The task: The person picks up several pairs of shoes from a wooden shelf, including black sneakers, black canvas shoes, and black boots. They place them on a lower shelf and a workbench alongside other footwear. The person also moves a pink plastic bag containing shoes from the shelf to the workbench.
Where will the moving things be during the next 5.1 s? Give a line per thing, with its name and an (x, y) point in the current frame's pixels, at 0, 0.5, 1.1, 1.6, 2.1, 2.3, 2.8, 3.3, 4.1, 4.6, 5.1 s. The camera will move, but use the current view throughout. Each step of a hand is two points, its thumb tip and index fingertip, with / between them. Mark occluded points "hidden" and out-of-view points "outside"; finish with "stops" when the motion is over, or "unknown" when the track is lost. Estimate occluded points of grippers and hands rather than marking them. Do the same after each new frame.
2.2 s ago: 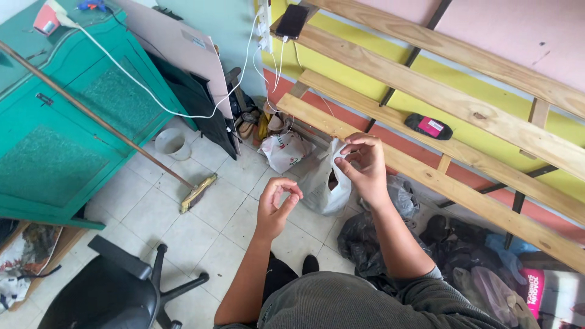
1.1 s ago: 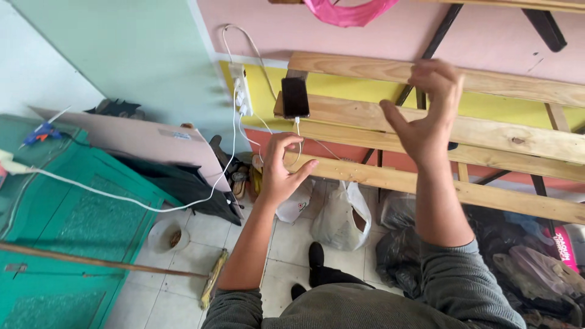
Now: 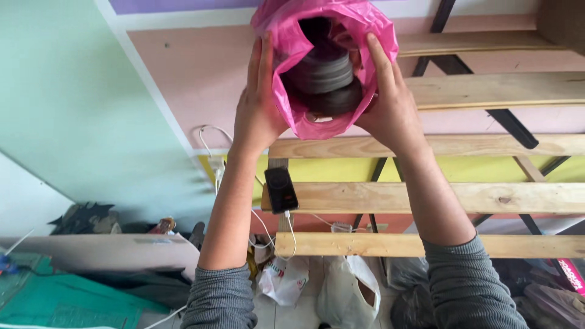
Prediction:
pink plastic bag with shoes: (322, 64) (319, 52) (314, 57) (317, 58) (323, 67) (326, 74) (333, 108) (387, 181) outside outside outside
left hand: (290, 99)/(265, 39) (306, 91)/(285, 28) (316, 105)/(302, 43) (316, 95)/(306, 51) (329, 115)/(311, 76) (332, 128)/(312, 93) (318, 178)/(311, 163) (366, 303)/(359, 289) outside outside outside
right hand: (340, 108)/(372, 37) (344, 100)/(353, 34) (340, 102)/(342, 48) (348, 102)/(346, 55) (356, 120)/(361, 79) (359, 135)/(365, 95) (364, 238)/(372, 173) outside unknown

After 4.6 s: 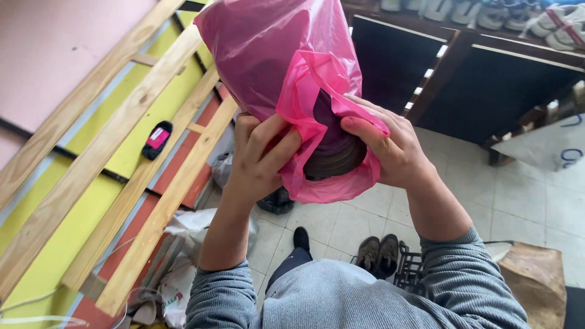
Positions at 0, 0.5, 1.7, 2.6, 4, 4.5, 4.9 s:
pink plastic bag with shoes: (294, 91) (337, 51) (503, 70) (520, 51) outside (544, 5) (543, 6)
left hand: (298, 150)/(304, 132) (332, 71)/(341, 59) (490, 52)/(505, 45) (518, 6)/(534, 1) outside outside (553, 5)/outside
right hand: (346, 144)/(344, 120) (372, 83)/(376, 57) (518, 68)/(538, 49) (519, 49)/(549, 25) outside outside (581, 0)/outside

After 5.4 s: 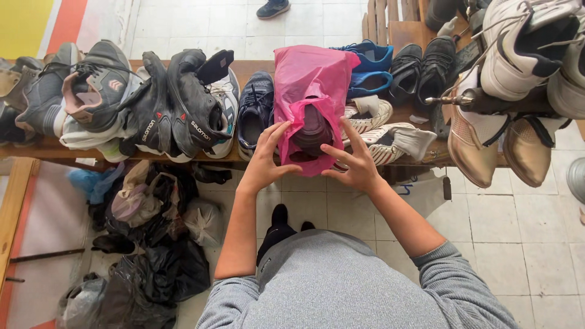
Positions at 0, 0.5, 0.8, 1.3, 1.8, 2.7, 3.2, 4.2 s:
left hand: (304, 174)/(289, 123) (296, 155)/(273, 123) (259, 175)/(238, 149) (168, 293)/(145, 271) outside outside outside outside
right hand: (318, 170)/(321, 147) (317, 155)/(325, 135) (288, 169)/(294, 153) (169, 266)/(160, 257) outside outside outside unknown

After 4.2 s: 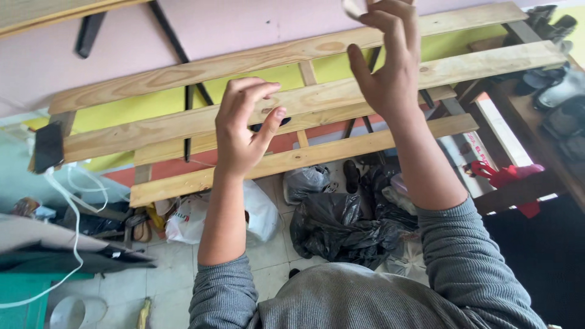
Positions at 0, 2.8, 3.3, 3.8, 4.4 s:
beige tote bag: (355, 7) (355, 7) hidden hidden outside

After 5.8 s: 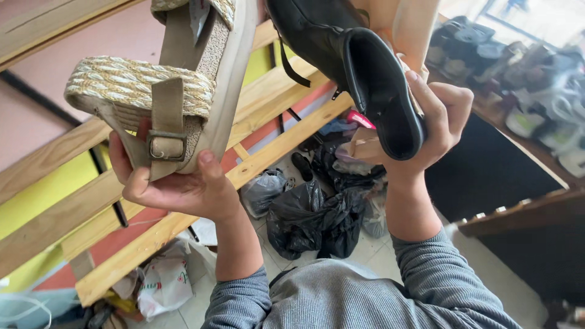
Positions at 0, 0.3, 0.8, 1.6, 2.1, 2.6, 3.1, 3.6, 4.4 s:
beige woven platform sandal: (183, 78) (234, 80) (421, 124) outside outside outside hidden hidden hidden
black ankle boot: (356, 69) (380, 109) (516, 219) outside outside hidden hidden hidden hidden
beige tote bag: (400, 32) (426, 72) outside outside outside hidden hidden hidden hidden
left hand: (201, 153)/(154, 167) (229, 158)/(187, 156) (368, 190)/(325, 163) outside outside outside unknown
right hand: (399, 83)/(414, 75) (392, 152)/(433, 125) (539, 260)/(562, 256) outside outside unknown

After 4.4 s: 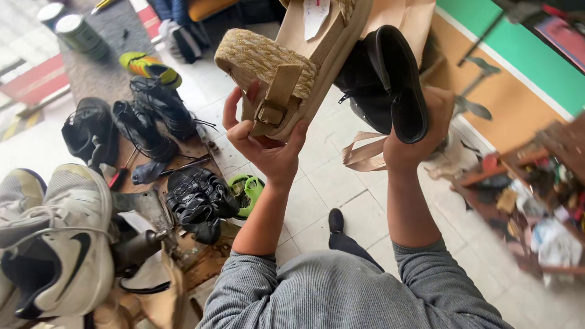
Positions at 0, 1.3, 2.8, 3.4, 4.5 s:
beige woven platform sandal: (292, 62) outside (80, 59) (88, 72) (91, 57)
black ankle boot: (379, 84) outside outside stops
beige tote bag: (402, 20) outside outside outside outside
left hand: (309, 123)/(258, 130) (136, 9)/(123, 30) (109, 65)/(94, 64) (121, 79)/(109, 82) (125, 13)/(104, 19)
right hand: (408, 97)/(409, 90) outside (100, 6)/outside (115, 5)/outside outside

